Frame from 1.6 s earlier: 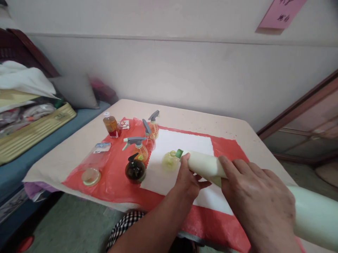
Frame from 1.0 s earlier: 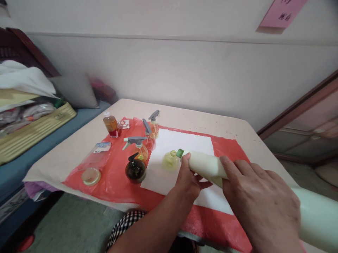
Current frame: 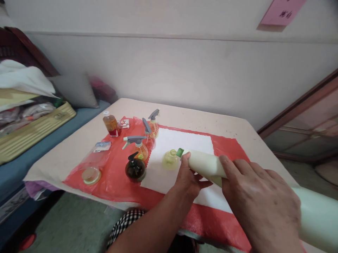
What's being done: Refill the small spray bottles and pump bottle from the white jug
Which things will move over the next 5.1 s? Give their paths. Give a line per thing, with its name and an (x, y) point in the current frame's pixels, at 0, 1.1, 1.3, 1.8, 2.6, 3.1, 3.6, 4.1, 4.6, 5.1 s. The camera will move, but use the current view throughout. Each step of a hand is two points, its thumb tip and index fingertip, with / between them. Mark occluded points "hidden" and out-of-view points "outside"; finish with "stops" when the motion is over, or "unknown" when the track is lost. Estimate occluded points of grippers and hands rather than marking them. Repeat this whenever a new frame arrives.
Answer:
white detergent jug with green spout: (249, 184) (250, 184) (250, 184) (250, 184) (232, 174) (200, 138) (191, 135) stops
clear yellow spray bottle: (170, 160) (170, 160) (170, 160) (170, 160) (170, 160) (170, 160) (170, 160) (171, 157) (190, 166) (193, 170)
grey spray head with peach trigger: hidden hidden hidden hidden hidden hidden (218, 169) (218, 165) (307, 155) (326, 164)
left hand: (189, 153)/(200, 157) (190, 153)/(202, 157) (190, 152)/(202, 157) (190, 153)/(202, 157) (191, 150)/(192, 150) (166, 136)/(165, 137) (176, 150)/(167, 141) (176, 165)/(173, 150) (193, 177)/(191, 158) (194, 183)/(193, 162)
right hand: (233, 172)/(225, 165) (234, 172)/(225, 164) (234, 173)/(225, 165) (233, 172)/(224, 163) (229, 174)/(238, 180) (205, 146)/(211, 147) (219, 156)/(223, 156) (223, 163)/(228, 166) (276, 153)/(283, 151) (276, 156)/(288, 149)

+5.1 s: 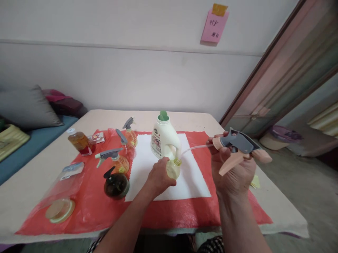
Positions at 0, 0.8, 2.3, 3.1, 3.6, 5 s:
clear yellow spray bottle: (173, 169) (172, 165) (172, 167) (173, 167) (174, 168) (187, 166)
grey spray head with peach trigger: (239, 144) (185, 150) (183, 154) (180, 153) (180, 149) (216, 141)
left hand: (174, 181)/(171, 162) (175, 178)/(170, 157) (174, 179)/(169, 160) (174, 179)/(170, 159) (182, 177)/(172, 152) (185, 175)/(183, 167)
right hand: (217, 144)/(223, 137) (179, 154)/(179, 148) (177, 160)/(178, 155) (176, 158)/(175, 151) (175, 152)/(174, 148) (204, 144)/(197, 148)

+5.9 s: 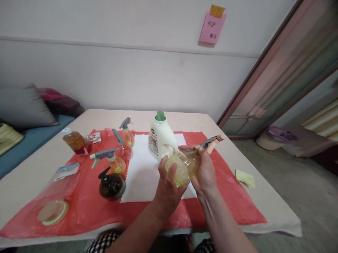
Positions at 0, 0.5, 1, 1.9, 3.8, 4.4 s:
clear yellow spray bottle: (182, 166) (184, 165) (184, 163) (188, 163) (189, 137) (189, 137)
grey spray head with peach trigger: (210, 143) (213, 142) (215, 143) (211, 140) (193, 126) (193, 126)
dark green round pump bottle: (112, 187) (112, 187) (112, 187) (112, 187) (152, 164) (180, 212)
black pump head with tube: (104, 175) (104, 175) (104, 175) (104, 175) (165, 149) (215, 141)
left hand: (184, 180)/(176, 164) (177, 164)/(182, 162) (185, 178)/(178, 161) (183, 165)/(174, 156) (167, 176)/(159, 159) (177, 201)/(189, 192)
right hand: (198, 146)/(194, 148) (201, 145)/(197, 148) (203, 144)/(197, 148) (203, 144)/(199, 147) (165, 151)/(166, 148) (221, 143)/(203, 144)

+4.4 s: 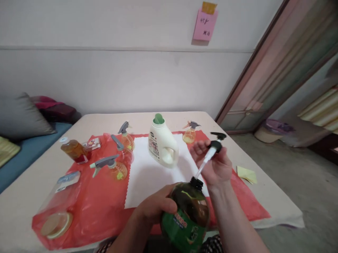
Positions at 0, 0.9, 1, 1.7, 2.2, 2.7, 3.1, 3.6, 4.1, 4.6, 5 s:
white detergent jug with green spout: (162, 143) (162, 143) (163, 142) (183, 137) (204, 150) (202, 154) (203, 157) (206, 156) stops
dark green round pump bottle: (185, 216) (144, 159) (144, 159) (147, 159) (152, 160) (149, 165) stops
black pump head with tube: (215, 145) (179, 162) (179, 162) (179, 162) (179, 162) hidden hidden hidden hidden hidden hidden
left hand: (181, 210)/(193, 197) (150, 162)/(137, 151) (150, 162)/(137, 151) (154, 167)/(139, 150) (157, 169)/(146, 154) (165, 157)/(166, 159) (165, 152)/(167, 154) (163, 153)/(168, 155) (162, 154)/(167, 156) stops
right hand: (221, 146)/(203, 146) (164, 157)/(165, 154) (162, 156)/(165, 151) (176, 137)/(189, 123) (188, 154)/(205, 131) (183, 158)/(193, 136) (180, 160)/(187, 138) (179, 160)/(185, 139) (177, 160)/(182, 139) stops

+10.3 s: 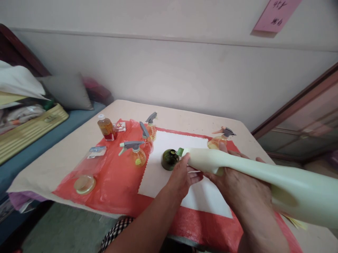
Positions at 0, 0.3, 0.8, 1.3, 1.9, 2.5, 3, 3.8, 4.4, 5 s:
white detergent jug with green spout: (254, 173) (254, 173) (255, 174) (251, 170) (199, 138) (195, 137) stops
dark green round pump bottle: (170, 160) (170, 160) (170, 160) (170, 160) (170, 160) (170, 160) (173, 157) (187, 162) (192, 167) (193, 168)
black pump head with tube: hidden hidden hidden hidden (220, 169) (216, 163) (242, 152) (202, 156) stops
left hand: (189, 153)/(196, 158) (189, 153)/(196, 158) (188, 153)/(195, 157) (190, 153)/(194, 158) (165, 143)/(163, 145) (164, 144)/(160, 144) (177, 167)/(169, 146) (186, 169)/(186, 151) (190, 173)/(188, 154) (192, 176)/(189, 155)
right hand: (208, 164)/(220, 143) (208, 163)/(219, 142) (208, 164)/(220, 142) (210, 165)/(223, 155) (200, 142)/(201, 138) (212, 163)/(212, 162) (233, 152)/(234, 149) (194, 160)/(195, 151) (199, 158)/(195, 150) (197, 159)/(196, 152)

